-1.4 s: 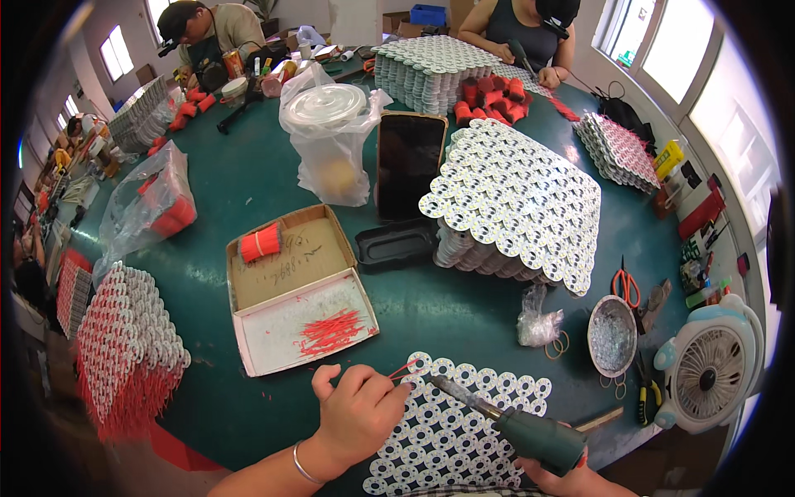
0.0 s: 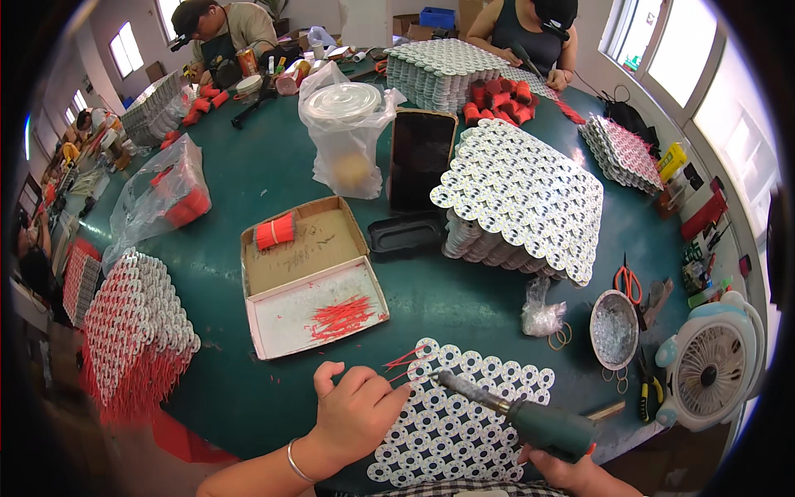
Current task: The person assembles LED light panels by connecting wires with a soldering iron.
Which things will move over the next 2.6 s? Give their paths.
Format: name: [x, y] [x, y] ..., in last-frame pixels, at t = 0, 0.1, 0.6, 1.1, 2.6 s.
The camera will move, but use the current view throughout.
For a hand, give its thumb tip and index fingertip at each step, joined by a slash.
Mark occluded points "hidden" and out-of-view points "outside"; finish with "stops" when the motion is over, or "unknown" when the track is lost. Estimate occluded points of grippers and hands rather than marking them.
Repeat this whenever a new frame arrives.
green soldering iron: [537, 424] [522, 429] [509, 428] [511, 434] [551, 413]
right hand: [527, 457]/[525, 428] [517, 459]/[519, 435] [508, 457]/[512, 432] [505, 460]/[513, 435] [537, 451]/[535, 423]

